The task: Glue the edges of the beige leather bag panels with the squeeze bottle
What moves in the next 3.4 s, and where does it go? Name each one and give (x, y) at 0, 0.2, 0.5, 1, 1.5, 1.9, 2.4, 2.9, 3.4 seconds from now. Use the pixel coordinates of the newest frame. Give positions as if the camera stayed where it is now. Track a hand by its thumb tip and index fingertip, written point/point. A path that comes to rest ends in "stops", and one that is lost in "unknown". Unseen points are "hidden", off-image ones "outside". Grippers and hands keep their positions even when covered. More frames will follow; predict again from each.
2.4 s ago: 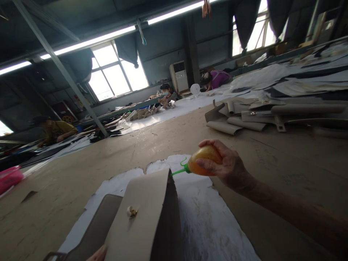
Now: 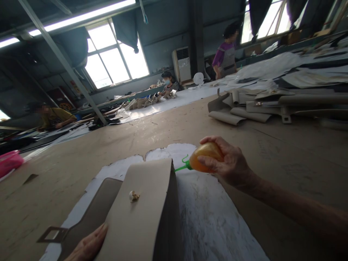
beige leather bag with gold clasp: hidden hidden hidden (138, 216) (137, 222) (134, 231) (133, 238) (132, 243) (133, 246)
amber glue squeeze bottle with green nozzle: (206, 157) (205, 156) (207, 161) (214, 173) (220, 190) (232, 214) (253, 256) outside outside
right hand: (200, 156)/(202, 146) (199, 156)/(202, 145) (201, 159)/(202, 149) (209, 170)/(207, 158) (213, 185)/(211, 171) (219, 204)/(217, 188) (233, 244)/(226, 211) outside/(241, 231) outside/(247, 244)

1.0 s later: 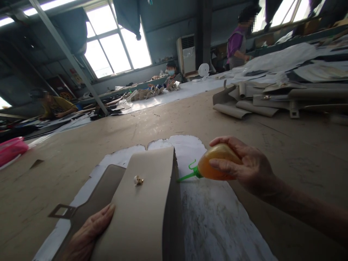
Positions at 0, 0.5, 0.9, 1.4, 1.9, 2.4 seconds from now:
beige leather bag with gold clasp: (141, 201) (140, 206) (138, 213) (137, 219) (136, 224) (137, 226)
amber glue squeeze bottle with green nozzle: (217, 162) (224, 178) (235, 199) (255, 235) outside outside
right hand: (213, 159)/(211, 149) (217, 173)/(216, 160) (223, 189)/(221, 175) (236, 224)/(230, 196) (254, 258)/(243, 214) outside/(246, 227)

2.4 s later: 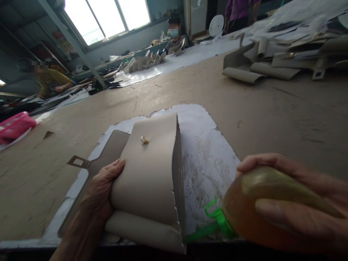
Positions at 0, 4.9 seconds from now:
amber glue squeeze bottle with green nozzle: (275, 212) (261, 146)
right hand: (254, 192)/(243, 170) (248, 137)/(248, 128)

